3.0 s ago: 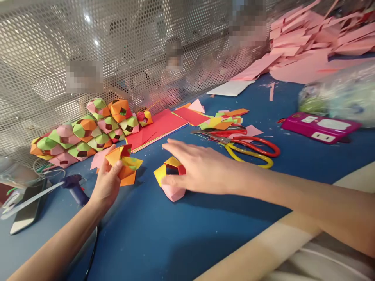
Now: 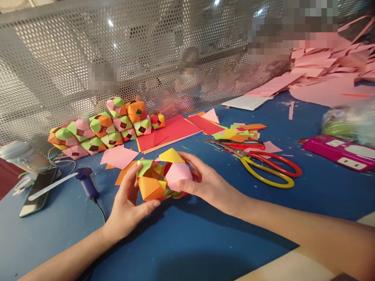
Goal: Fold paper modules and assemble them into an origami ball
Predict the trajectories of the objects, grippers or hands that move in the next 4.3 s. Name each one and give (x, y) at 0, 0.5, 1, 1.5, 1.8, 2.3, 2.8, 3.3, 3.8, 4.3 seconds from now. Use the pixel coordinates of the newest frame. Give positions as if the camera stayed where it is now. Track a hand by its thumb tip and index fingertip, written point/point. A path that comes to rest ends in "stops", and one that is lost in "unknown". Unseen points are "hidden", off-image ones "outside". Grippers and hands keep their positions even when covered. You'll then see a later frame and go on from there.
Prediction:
pink, yellow, red and orange origami half-ball: (177, 172) (176, 173) (175, 176) (177, 178) (178, 178) (177, 178) stops
right hand: (174, 183)/(171, 155) (175, 189)/(173, 155) (173, 193)/(173, 154) (178, 183)/(172, 154) (180, 180)/(170, 155) (176, 185)/(171, 156) (174, 190)/(172, 154) (172, 193)/(174, 154) stops

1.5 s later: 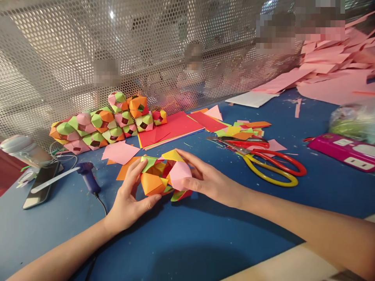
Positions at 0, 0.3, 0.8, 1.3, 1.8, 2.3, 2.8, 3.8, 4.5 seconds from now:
left hand: (157, 196)/(147, 160) (156, 194)/(146, 159) (158, 195)/(146, 158) (158, 197)/(148, 162) (158, 197)/(146, 162) (161, 196)/(147, 162) (160, 198)/(149, 164) (157, 195)/(149, 164) (161, 199)/(155, 165)
right hand: (179, 179)/(174, 150) (182, 176)/(172, 151) (177, 180)/(172, 153) (175, 186)/(174, 150) (173, 189)/(175, 151) (172, 186)/(173, 155) (173, 189)/(175, 153) (176, 185)/(176, 149) (175, 193)/(172, 152)

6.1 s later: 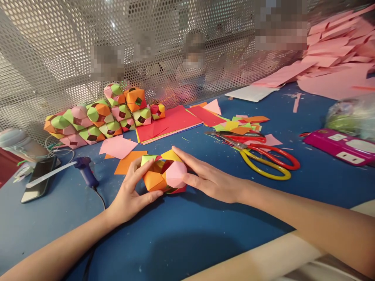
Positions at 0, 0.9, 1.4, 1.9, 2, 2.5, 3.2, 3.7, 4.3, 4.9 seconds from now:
pink, yellow, red and orange origami half-ball: (175, 171) (177, 174) (174, 174) (173, 176) (172, 176) (171, 179) (171, 187) (172, 190) (170, 190) (173, 177)
orange and green origami section: (154, 176) (154, 177) (154, 177) (153, 177) (151, 177) (150, 179) (150, 186) (150, 186) (149, 185) (153, 183)
left hand: (160, 193)/(155, 159) (155, 189)/(152, 157) (157, 191)/(154, 157) (153, 188)/(144, 153) (153, 187)/(141, 152) (156, 194)/(146, 157) (159, 201)/(144, 163) (158, 195)/(154, 166) (156, 186)/(150, 163) (157, 199)/(152, 163)
right hand: (178, 179)/(171, 149) (180, 175)/(171, 149) (177, 180)/(171, 150) (175, 185)/(169, 151) (175, 186)/(168, 152) (176, 197)/(165, 157) (177, 204)/(164, 161) (173, 200)/(163, 165) (170, 200)/(165, 165) (181, 197)/(168, 157)

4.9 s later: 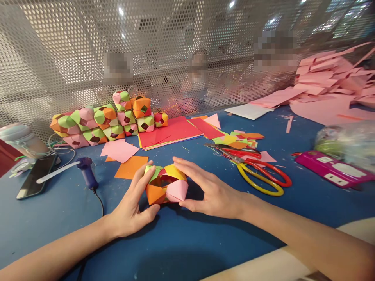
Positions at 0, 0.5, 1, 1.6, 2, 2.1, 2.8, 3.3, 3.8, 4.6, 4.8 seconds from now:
pink, yellow, red and orange origami half-ball: (176, 184) (178, 185) (177, 185) (179, 190) (178, 192) (178, 193) (183, 189) (184, 174) (186, 159) (172, 171) (166, 171)
green paper module with yellow inside: hidden hidden hidden hidden hidden hidden hidden (164, 181) (167, 189) (158, 187) (158, 190)
left hand: (159, 204)/(157, 168) (163, 214)/(155, 174) (156, 198)/(148, 163) (151, 188)/(151, 162) (156, 197)/(156, 166) (158, 199)/(159, 170) (152, 188)/(154, 167) (146, 177)/(151, 161) (154, 184)/(156, 162) (146, 174)/(149, 159) (147, 176)/(150, 162)
right hand: (182, 205)/(173, 164) (187, 205)/(171, 163) (182, 199)/(171, 161) (184, 190)/(171, 164) (181, 197)/(169, 167) (180, 197)/(169, 168) (184, 194)/(173, 166) (187, 168)/(180, 155) (189, 154)/(187, 145) (166, 162)/(171, 150) (156, 165)/(162, 154)

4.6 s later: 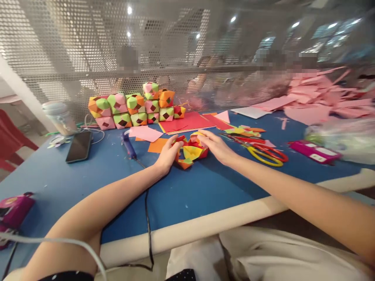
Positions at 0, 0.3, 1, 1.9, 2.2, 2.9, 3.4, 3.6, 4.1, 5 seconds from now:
pink, yellow, red and orange origami half-ball: (199, 145) (194, 145) (198, 141) (206, 130) stops
orange and green origami section: (186, 154) (185, 157) (192, 142) (187, 150) (189, 145) (198, 135) (200, 140) (198, 138) (208, 125) (222, 115)
green paper module with yellow inside: (192, 153) (191, 155) (196, 148) hidden hidden (207, 144) (213, 147) (216, 151) stops
green paper module with red inside: hidden hidden (181, 141) (191, 152) (191, 149) (193, 140) stops
left hand: (183, 142)/(180, 135) (184, 144)/(180, 137) (179, 141)/(178, 136) (190, 148)/(190, 146) (190, 149)/(187, 144) (187, 155)/(184, 140) (187, 150)/(187, 149) (185, 146)/(184, 147) (191, 143)/(190, 134) (201, 151)/(207, 123)
right hand: (197, 135)/(196, 130) (188, 138)/(189, 133) (201, 126)/(195, 129) unknown

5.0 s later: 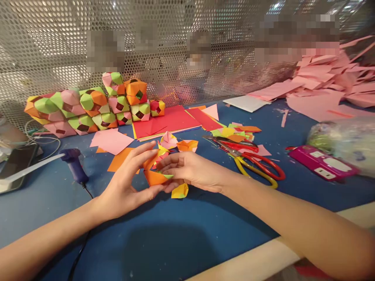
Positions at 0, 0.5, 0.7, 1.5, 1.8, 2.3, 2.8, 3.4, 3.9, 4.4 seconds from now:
orange and green origami section: (156, 170) (151, 164) (151, 166) (158, 172) stops
green paper module with yellow inside: (180, 190) (180, 190) (183, 181) (189, 149) (192, 147) (203, 156) (196, 160) (194, 163) (195, 157) (191, 152)
green paper module with red inside: (161, 158) (161, 158) (161, 158) (161, 157) (159, 149) (165, 162) (165, 169) (169, 165) (168, 157) (167, 154)
left hand: (159, 188)/(161, 152) (151, 177)/(152, 151) (151, 176)/(152, 155) (166, 168)/(161, 155) (158, 158)/(161, 153) (161, 168)/(161, 167) (159, 169)/(154, 170) (165, 160)/(168, 152) (172, 158)/(169, 146) (168, 154)/(167, 142)
right hand: (159, 174)/(157, 168) (190, 175)/(183, 167) (195, 188)/(182, 186) (192, 142)/(187, 138) (195, 140)/(191, 136) (196, 146)/(190, 142) (192, 152)/(185, 147) (186, 153)/(182, 148) (189, 141)/(183, 142) (177, 164)/(169, 137)

